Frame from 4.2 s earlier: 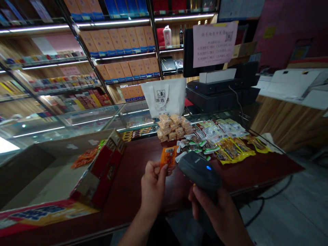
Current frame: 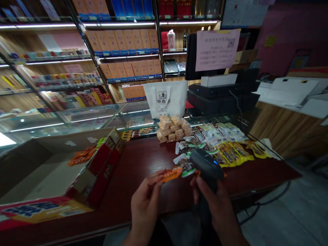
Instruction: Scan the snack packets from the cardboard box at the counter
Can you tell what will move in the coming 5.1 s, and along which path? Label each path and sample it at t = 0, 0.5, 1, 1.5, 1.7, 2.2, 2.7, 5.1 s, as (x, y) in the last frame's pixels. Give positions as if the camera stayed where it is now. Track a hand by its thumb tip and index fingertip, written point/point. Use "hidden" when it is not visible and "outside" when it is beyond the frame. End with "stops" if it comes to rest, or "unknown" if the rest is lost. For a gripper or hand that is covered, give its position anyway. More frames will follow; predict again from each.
black handheld barcode scanner: (207, 166) (206, 164) (206, 167) (212, 172) (202, 179) (201, 181) (233, 179) hidden
orange snack packet: (171, 175) (185, 185) (188, 192) (176, 171) (175, 170) (176, 170) (191, 170) (208, 171)
left hand: (163, 181)/(164, 179) (176, 194)/(168, 174) (184, 198)/(180, 202) (177, 180)/(172, 185) (177, 179)/(172, 183) (177, 180)/(174, 183) (194, 179)/(187, 182) unknown
right hand: (197, 177)/(195, 179) (193, 179)/(196, 181) (195, 185)/(198, 189) (205, 182)/(201, 187) (197, 191)/(196, 204) (195, 192)/(198, 207) (226, 185)/(220, 186) unknown

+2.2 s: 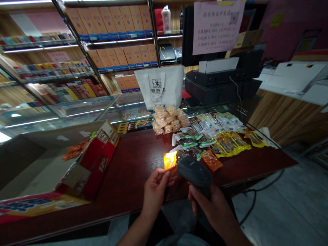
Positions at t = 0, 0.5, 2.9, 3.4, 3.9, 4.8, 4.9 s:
black handheld barcode scanner: (195, 173) (228, 170) hidden hidden hidden (198, 165) (196, 167)
orange snack packet: (171, 162) (186, 162) (203, 162) stops
orange snack packet: hidden hidden hidden (62, 124) (127, 145) (178, 190) (178, 195)
left hand: (172, 172)/(169, 175) (189, 171)/(182, 173) unknown
right hand: (189, 184)/(191, 198) (221, 177)/(215, 177) unknown

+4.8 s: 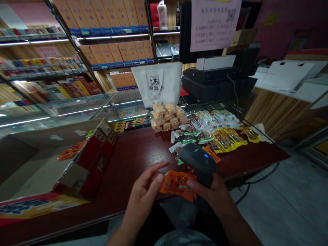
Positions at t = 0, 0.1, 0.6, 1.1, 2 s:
black handheld barcode scanner: (198, 161) (196, 162) (196, 163) (191, 173) (202, 170)
orange snack packet: (179, 185) (179, 190) (184, 189) (166, 161) (176, 159)
left hand: (163, 176)/(165, 167) (170, 179)/(174, 181) (183, 195)/(180, 197) (168, 169)/(163, 173) (176, 168)/(170, 172)
right hand: (186, 181)/(189, 171) (186, 185)/(188, 172) (189, 180)/(193, 178) (186, 186)/(188, 195) (198, 179)/(197, 189)

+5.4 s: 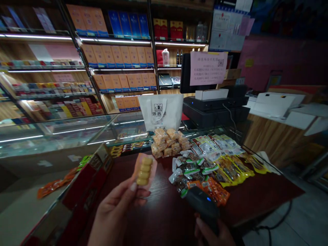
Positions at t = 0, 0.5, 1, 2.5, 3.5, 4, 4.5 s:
black handheld barcode scanner: hidden (207, 192) (201, 207) (221, 208) (215, 220) (234, 225) (262, 221)
orange snack packet: (145, 171) (179, 204) (182, 243) (179, 209) (181, 202) (192, 204) (201, 188)
left hand: (140, 184)/(140, 179) (174, 222)/(175, 214) (167, 223)/(173, 226) (177, 223)/(171, 217) (183, 220)/(176, 214) (192, 215)/(185, 211) (195, 188)/(192, 187)

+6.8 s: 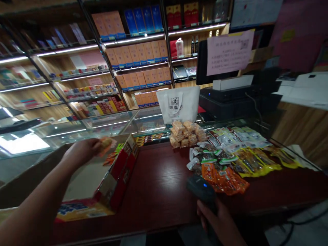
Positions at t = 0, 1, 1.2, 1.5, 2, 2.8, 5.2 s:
black handheld barcode scanner: (201, 190) (247, 184) (244, 185) (241, 178) (211, 180) (214, 175) hidden
orange snack packet: (106, 146) (228, 203) (228, 208) (212, 192) (185, 167) (185, 164) hidden
left hand: (104, 143)/(103, 148) (218, 209)/(214, 190) (223, 213)/(222, 218) (212, 201)/(208, 201) (186, 176)/(181, 177) (186, 172)/(180, 173) (109, 158)/(112, 154)
right hand: (197, 200)/(199, 212) (237, 199)/(231, 188) (233, 202)/(229, 191) (233, 190)/(230, 196) (205, 194)/(211, 209) (209, 185)/(211, 198) unknown

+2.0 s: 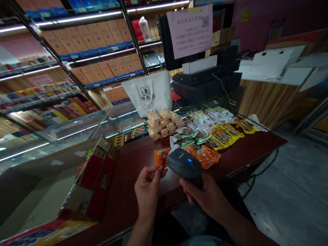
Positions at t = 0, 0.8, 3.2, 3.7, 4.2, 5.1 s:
black handheld barcode scanner: (184, 164) (187, 159) hidden hidden (182, 141) (188, 135)
orange snack packet: hidden hidden hidden (72, 165) (83, 146) (174, 160)
left hand: (163, 167)/(159, 169) (164, 163)/(159, 165) (77, 171)/(80, 166) (81, 162)/(74, 169) (70, 150)/(76, 149) (163, 168)/(157, 154)
right hand: (179, 180)/(187, 190) (182, 170)/(187, 180) unknown

